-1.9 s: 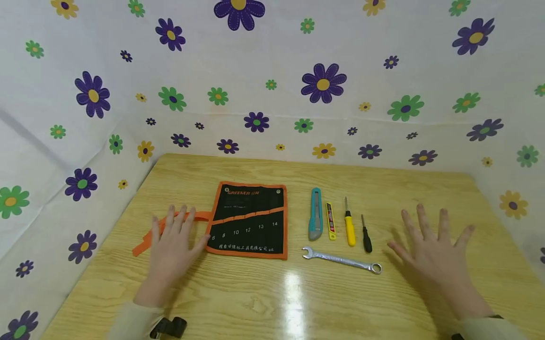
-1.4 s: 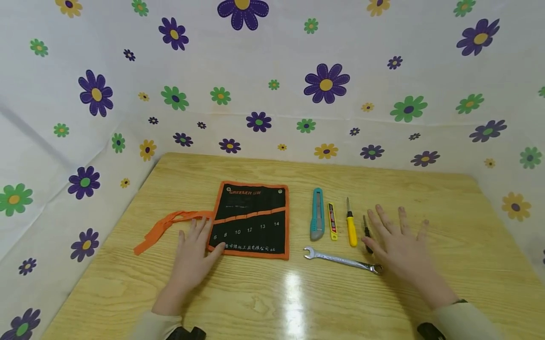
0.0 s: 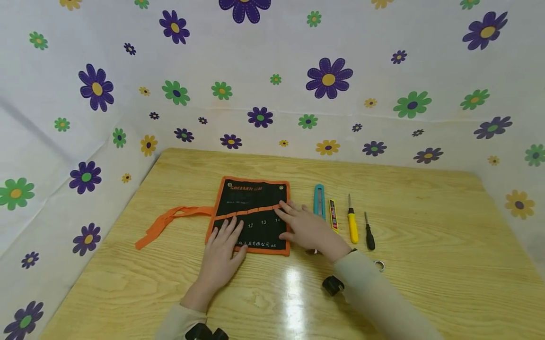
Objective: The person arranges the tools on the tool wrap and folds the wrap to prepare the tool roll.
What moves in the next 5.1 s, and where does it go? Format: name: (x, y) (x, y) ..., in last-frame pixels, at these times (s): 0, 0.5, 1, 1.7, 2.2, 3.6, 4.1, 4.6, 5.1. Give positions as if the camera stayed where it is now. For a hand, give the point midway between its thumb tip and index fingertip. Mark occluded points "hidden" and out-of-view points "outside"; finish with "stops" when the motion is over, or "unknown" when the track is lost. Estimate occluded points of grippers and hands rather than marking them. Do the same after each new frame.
right hand: (278, 221) (276, 224) (277, 227) (274, 235) (273, 242) (252, 263) (243, 261) (238, 260) (247, 262)

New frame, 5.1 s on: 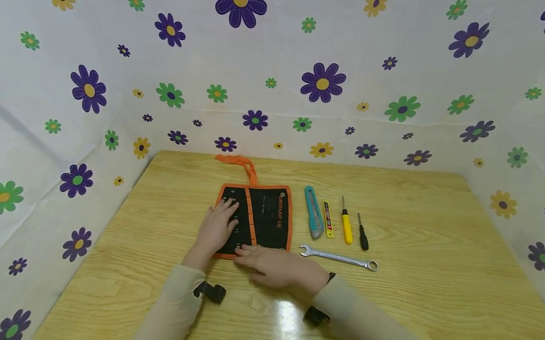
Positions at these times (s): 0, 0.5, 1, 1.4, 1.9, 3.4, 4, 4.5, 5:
silver combination wrench: (338, 258) (338, 258) (338, 258) (338, 258) (321, 252) (322, 253) (318, 249) (313, 255) (308, 235)
left hand: (242, 211) (240, 216) (243, 222) (245, 225) unknown
right hand: (244, 264) (288, 245) (315, 226) (314, 229) (324, 248) (327, 254) (319, 250) (315, 255) (312, 239)

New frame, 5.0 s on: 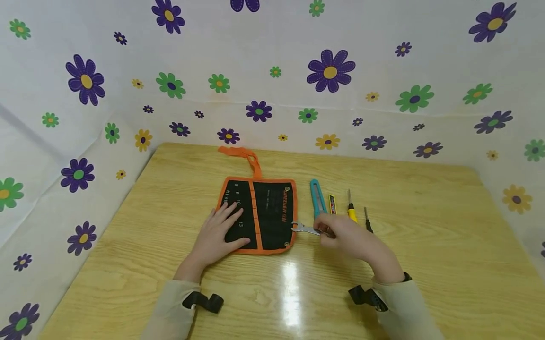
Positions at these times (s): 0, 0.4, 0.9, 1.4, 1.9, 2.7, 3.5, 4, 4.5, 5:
silver combination wrench: (313, 231) (297, 239) (286, 241) (274, 240) (268, 240) (266, 241) (276, 241) stops
right hand: (318, 235) (297, 239) (286, 238) (275, 239) (268, 238) (266, 240) (300, 238) (313, 238) (308, 241) (296, 238)

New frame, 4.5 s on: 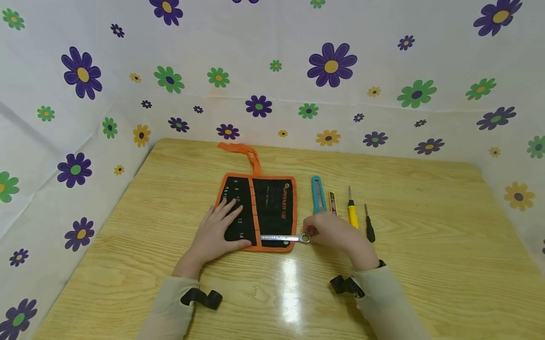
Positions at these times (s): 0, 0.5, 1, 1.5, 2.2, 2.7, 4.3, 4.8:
right hand: (308, 238) (296, 235) (286, 237) (283, 238) (297, 218) (312, 212) (319, 206) (326, 194)

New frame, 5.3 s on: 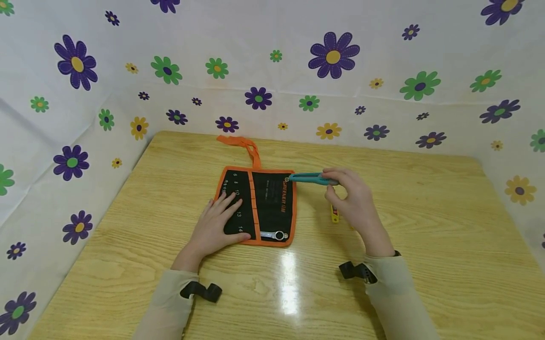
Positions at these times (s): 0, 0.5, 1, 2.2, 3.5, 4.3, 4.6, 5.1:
teal utility knife: (314, 178) (291, 201) (287, 206) (278, 215) (273, 217) (267, 217) stops
right hand: (325, 182) (308, 199) (305, 206) (294, 216) (298, 219) (286, 218) stops

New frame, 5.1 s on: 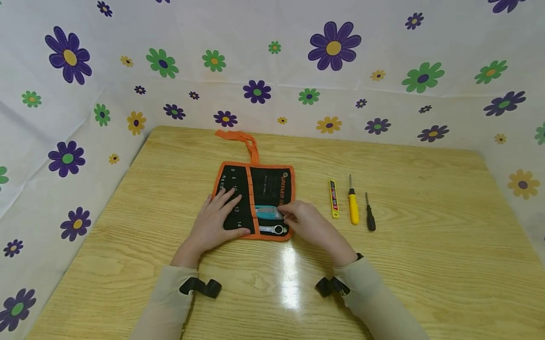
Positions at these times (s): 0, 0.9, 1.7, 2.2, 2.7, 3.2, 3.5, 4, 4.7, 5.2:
slim yellow blade case: (334, 198) (334, 198) (332, 196) (327, 197) (315, 192) (290, 188) (278, 192) (270, 195) (266, 198) (261, 200)
right hand: (282, 213) (288, 211) (332, 201) (332, 201) (320, 191) (301, 187) (291, 189) (285, 192) (282, 195) (276, 199)

